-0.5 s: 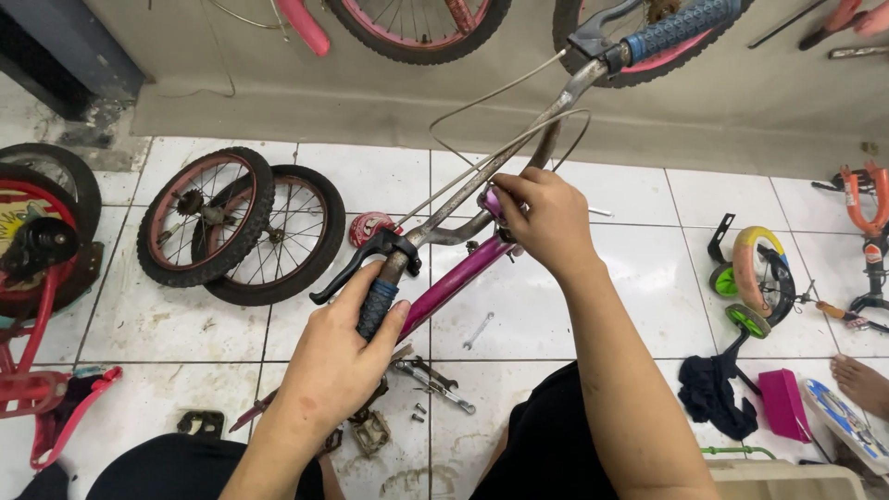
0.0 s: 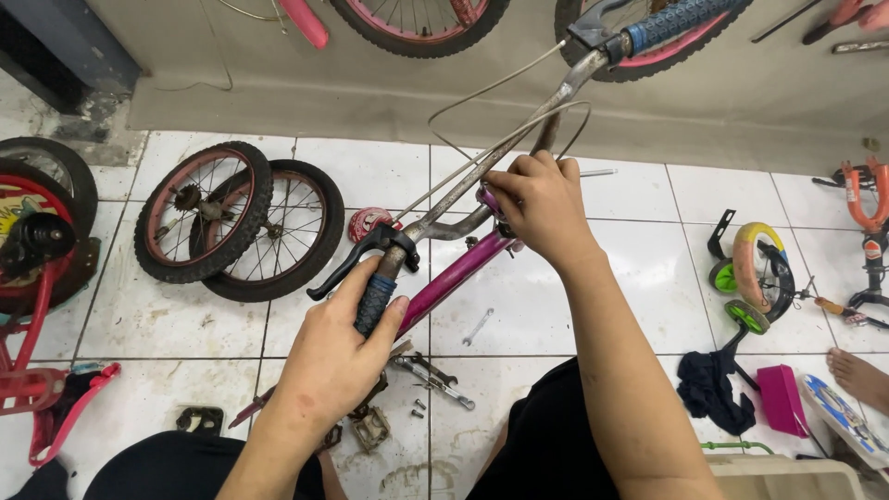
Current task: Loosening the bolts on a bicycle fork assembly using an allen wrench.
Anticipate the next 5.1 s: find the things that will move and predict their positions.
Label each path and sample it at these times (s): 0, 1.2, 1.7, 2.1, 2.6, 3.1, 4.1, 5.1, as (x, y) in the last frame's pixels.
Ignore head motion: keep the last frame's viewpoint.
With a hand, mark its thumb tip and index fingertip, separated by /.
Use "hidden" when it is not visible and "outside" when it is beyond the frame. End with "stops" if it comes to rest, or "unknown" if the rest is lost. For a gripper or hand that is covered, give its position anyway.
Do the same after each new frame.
magenta bicycle frame with handlebar: (483, 250) (476, 256) (466, 255) (479, 254) (485, 260) (500, 257) (492, 259) (521, 267)
long silver allen wrench: (550, 178) (540, 222) (516, 201) (519, 206) (526, 214) (531, 218) (545, 220) (592, 194)
left hand: (398, 304)/(385, 261) (407, 309)/(385, 262) (385, 295)/(365, 260) (397, 311)/(369, 270) (407, 319)/(376, 274) (429, 339)/(388, 278) (454, 373)/(403, 293) (472, 379)/(435, 308)
right hand: (492, 189)/(486, 182) (485, 189)/(495, 203) (466, 193)/(461, 173) (509, 208)/(497, 193) (516, 217)/(503, 200) (530, 245)/(507, 246) (602, 183)/(548, 153) (657, 155)/(588, 176)

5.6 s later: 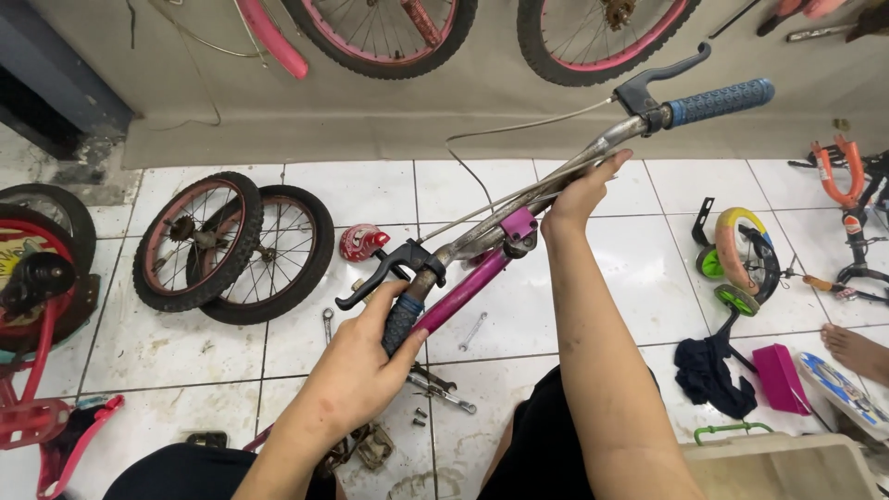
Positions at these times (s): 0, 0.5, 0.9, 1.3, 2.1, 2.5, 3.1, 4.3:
magenta bicycle frame with handlebar: (497, 258) (479, 246) (458, 234) (443, 222) (449, 231) (441, 233) (450, 232) (454, 235)
long silver allen wrench: (567, 179) (530, 174) (509, 154) (477, 135) (501, 200) (484, 198) (498, 200) (510, 195)
left hand: (422, 332)/(413, 293) (357, 274)/(352, 239) (345, 278)/(334, 244) (338, 280)/(322, 242) (355, 289)/(331, 244) (361, 292)/(334, 249) (369, 302)/(342, 259) (371, 318)/(347, 259)
right hand: (627, 152)/(580, 139) (596, 153)/(557, 155) (546, 144)/(540, 144) (480, 151)/(469, 138) (465, 183)/(466, 172) (460, 186)/(450, 173) (458, 186)/(451, 174) (460, 178)/(491, 198)

